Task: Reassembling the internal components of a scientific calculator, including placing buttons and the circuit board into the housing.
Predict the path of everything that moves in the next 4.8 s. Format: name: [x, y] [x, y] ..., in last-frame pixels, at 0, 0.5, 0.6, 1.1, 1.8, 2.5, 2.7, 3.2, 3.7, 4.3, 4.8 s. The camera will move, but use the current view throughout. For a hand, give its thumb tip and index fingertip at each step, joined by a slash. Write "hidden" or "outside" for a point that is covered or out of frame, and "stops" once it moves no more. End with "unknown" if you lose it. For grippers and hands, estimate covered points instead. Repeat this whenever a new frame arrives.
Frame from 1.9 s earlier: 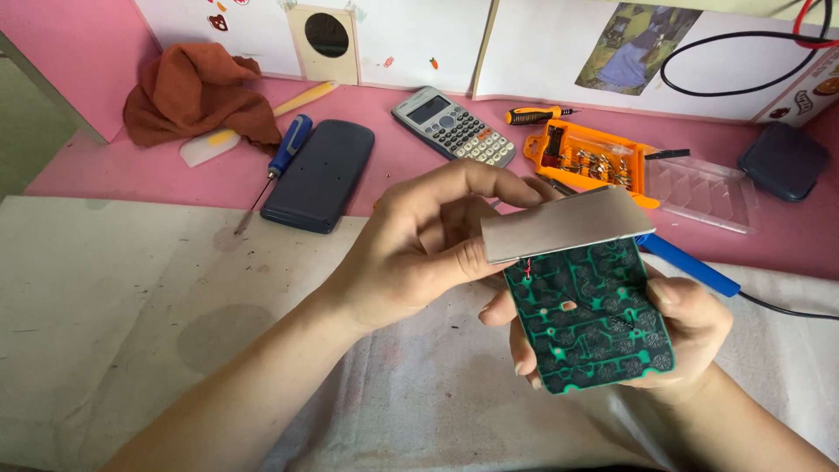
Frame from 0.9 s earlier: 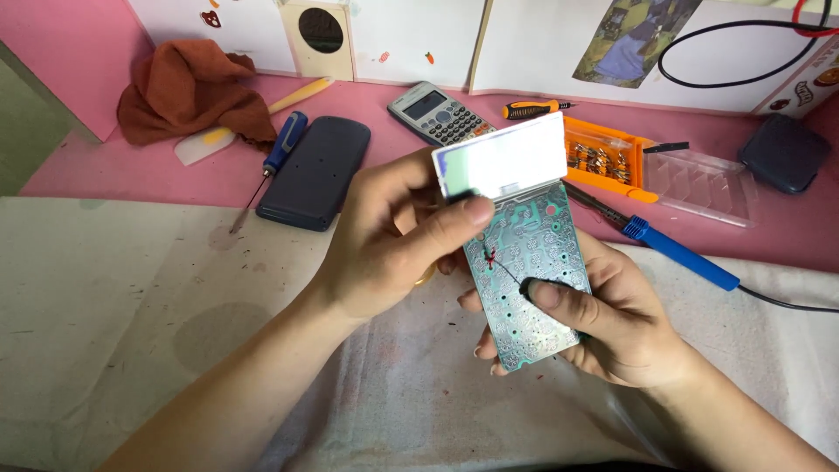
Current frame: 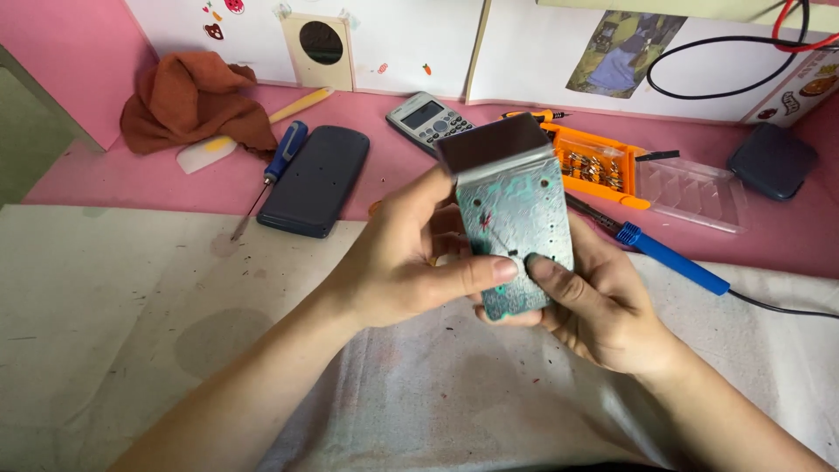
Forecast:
green circuit board with LCD: [511, 223] [510, 233] [509, 234] [507, 234] [506, 233] [515, 235] [512, 234] [486, 236] [447, 174] [425, 220] [436, 242]
Casio calculator front housing with keypad: hidden hidden hidden hidden hidden hidden hidden [576, 297] [529, 272] [553, 276] [644, 225]
left hand: [507, 269]/[513, 185] [507, 252]/[508, 213] [505, 250]/[506, 217] [492, 233]/[485, 234] [488, 231]/[482, 240] [490, 247]/[489, 247] [488, 244]/[494, 239] [467, 220]/[476, 216] [416, 158]/[409, 105] [438, 168]/[437, 142] [437, 192]/[444, 193]
right hand: [538, 272]/[507, 218] [522, 267]/[507, 217] [522, 267]/[506, 218] [513, 255]/[500, 226] [488, 250]/[482, 243] [511, 248]/[514, 251] [509, 248]/[513, 249] [669, 165]/[577, 177] [511, 315]/[534, 227] [560, 324]/[543, 235] [636, 275]/[637, 194]

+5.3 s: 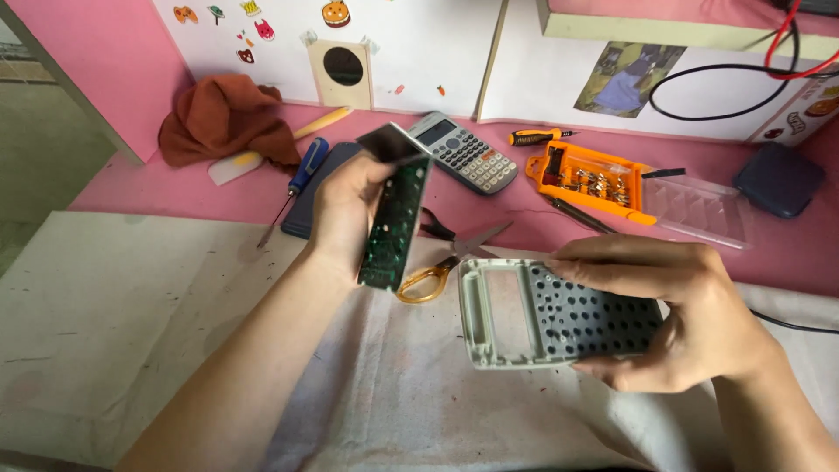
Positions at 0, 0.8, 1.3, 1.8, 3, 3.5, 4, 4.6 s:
green circuit board with LCD: [395, 214] [411, 276] stops
Casio calculator front housing with keypad: [566, 312] [682, 185] [563, 216] [512, 176] [605, 141] [511, 154] [538, 149] [538, 151]
left hand: [388, 170]/[389, 179] [480, 224]/[507, 153] [494, 223]/[502, 231] [474, 203]/[458, 206] [466, 202]/[475, 171] [449, 182]/[432, 194] [466, 199]/[448, 148] [456, 201]/[445, 190]
right hand: [579, 362]/[556, 267] [760, 252]/[644, 113] [636, 263]/[568, 164] [608, 221]/[522, 176] [693, 170]/[534, 130] [581, 181]/[551, 198] [574, 172]/[629, 232] [583, 176]/[588, 200]

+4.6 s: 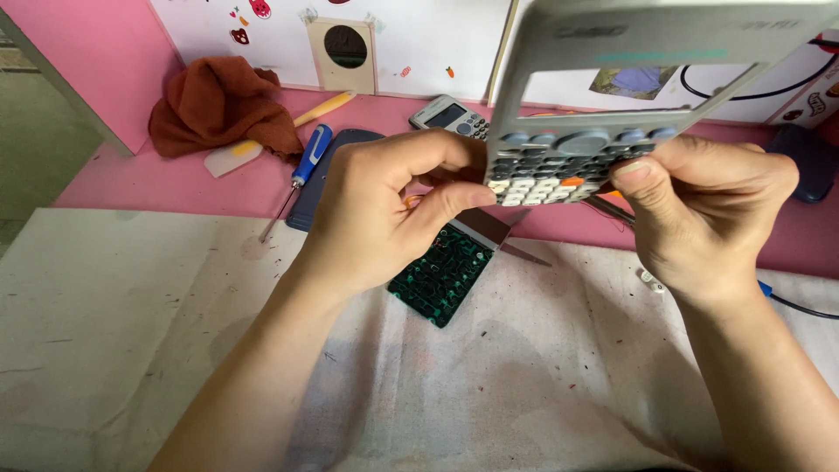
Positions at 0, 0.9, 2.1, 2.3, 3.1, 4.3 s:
Casio calculator front housing with keypad: [596, 128] [618, 132] [613, 128] [607, 127] [622, 151] [631, 122]
left hand: [491, 188]/[478, 176] [484, 195]/[486, 186] [500, 230]/[493, 194] [498, 214]/[501, 175] [481, 188]/[481, 188] [494, 193]/[499, 159]
right hand: [627, 158]/[628, 186] [653, 161]/[683, 209] [635, 157]/[640, 198] [629, 159]/[620, 183] [622, 185]/[614, 188] [670, 167]/[609, 117]

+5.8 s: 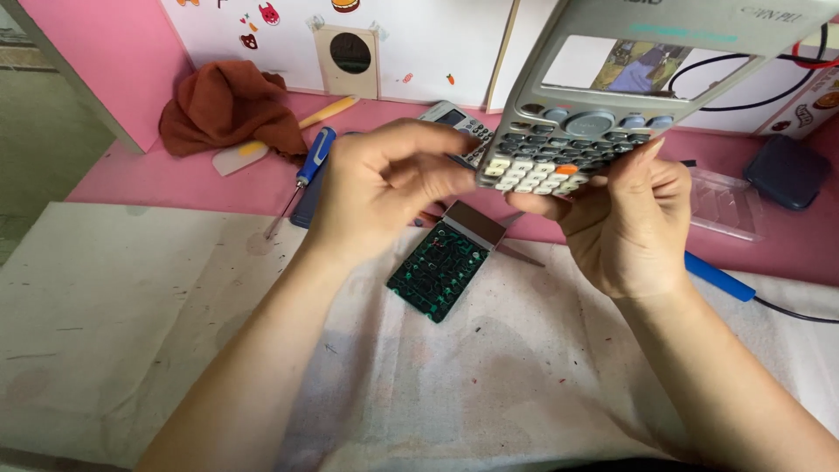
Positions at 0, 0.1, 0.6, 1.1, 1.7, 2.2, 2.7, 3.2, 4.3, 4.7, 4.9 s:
Casio calculator front housing with keypad: [596, 115] [599, 108] [633, 86] [632, 94] [625, 90] [622, 95] [630, 107] [622, 115] [580, 149] [594, 136] [593, 136]
small blue-grey calculator button: hidden hidden hidden hidden hidden hidden [469, 213] [454, 177] stops
left hand: [470, 184]/[466, 152] [444, 178]/[451, 168] [415, 210]/[431, 212] [426, 214]/[442, 211] [431, 230]/[446, 218] [463, 279]/[468, 268] [462, 221]/[469, 201] [450, 183]/[454, 174] [463, 189]/[463, 156] [458, 193]/[456, 164] [463, 194]/[461, 164]
right hand: [646, 148]/[583, 168] [649, 145]/[591, 159] [689, 130]/[617, 163] [684, 133]/[614, 159] [691, 132]/[623, 170] [681, 135]/[616, 170] [682, 135]/[591, 104] [670, 141]/[577, 125] [603, 181]/[557, 178] [631, 159]/[562, 150] [632, 159]/[565, 149]

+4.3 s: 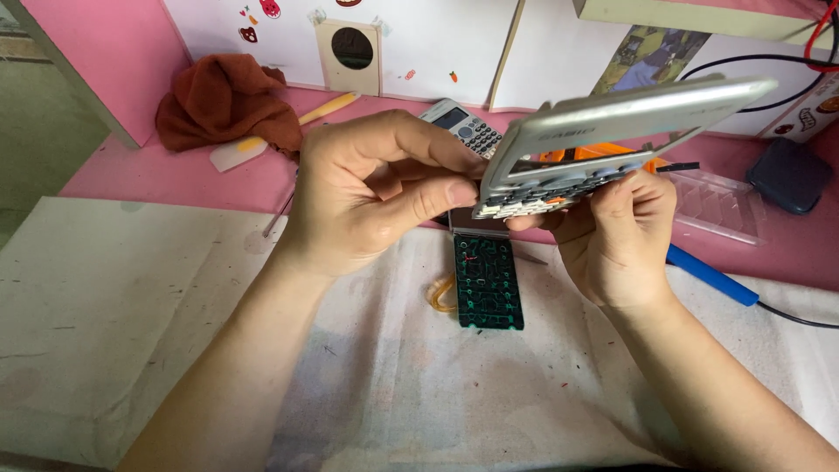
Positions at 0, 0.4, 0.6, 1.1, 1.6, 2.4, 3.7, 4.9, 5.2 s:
green circuit board with LCD: [486, 271] [486, 271] [486, 271] [486, 271] [486, 271] [486, 271] [574, 269] [577, 247] [577, 247]
Casio calculator front housing with keypad: [590, 155] [603, 141] [603, 141] [580, 154] [578, 169] [636, 121] [641, 120] [640, 124] [635, 124]
scissors with amber and black handles: [522, 254] [522, 254] [522, 254] [522, 254] [522, 254] [522, 254] [513, 225] [466, 181] [466, 181]
small blue-grey calculator button: [460, 180] [460, 180] [464, 180] [474, 167] hidden hidden hidden hidden hidden
left hand: [469, 194]/[470, 160] [464, 199]/[463, 169] [469, 199]/[468, 169] [462, 181]/[460, 150] [461, 198]/[464, 164] [430, 244]/[453, 246] [456, 200]/[460, 195] [470, 288]/[503, 287] [448, 279]/[481, 280]
right hand: [614, 188]/[564, 184] [642, 166]/[569, 155] [643, 166]/[573, 154] [612, 191]/[553, 175] [606, 197]/[546, 178] [682, 149]/[617, 135] [693, 144]/[624, 148] [680, 157]/[607, 169] [675, 154]/[612, 163]

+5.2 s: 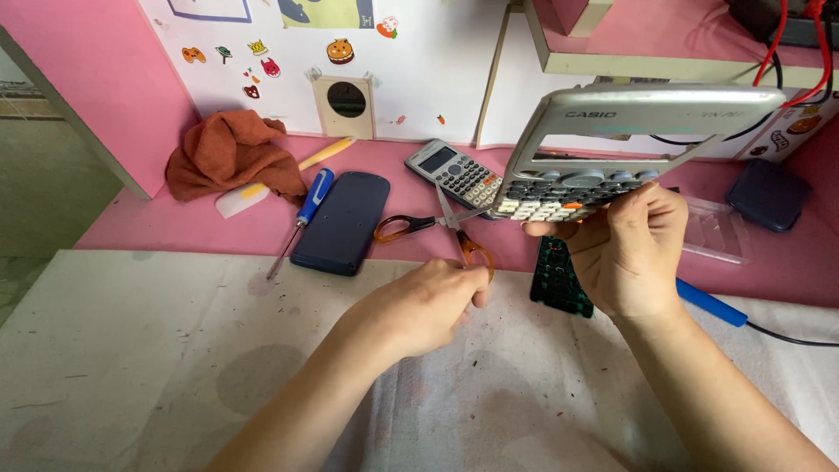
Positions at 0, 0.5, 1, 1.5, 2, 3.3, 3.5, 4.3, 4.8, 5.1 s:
Casio calculator front housing with keypad: [596, 165] [580, 167] [561, 178] [544, 215] [518, 221] [482, 224] [512, 199] [485, 252] [519, 228] [555, 204]
small blue-grey calculator button: hidden [511, 346] [471, 294] hidden hidden hidden hidden hidden [352, 235] hidden
left hand: [442, 311]/[474, 311] [505, 333]/[486, 320] [466, 302]/[451, 254] [437, 230]/[397, 193] [428, 220]/[402, 192] [452, 245]/[409, 192] [456, 245]/[421, 181] [317, 231]/[439, 228] [334, 154]/[382, 154] [359, 240]/[384, 238]
right hand: [633, 192]/[581, 199] [616, 199]/[579, 217] [600, 209]/[551, 215] [574, 232]/[525, 220] [566, 230]/[527, 220] [556, 226]/[547, 237] [572, 221]/[537, 216] [546, 251]/[534, 246] [562, 236]/[550, 241] [588, 224]/[554, 224]

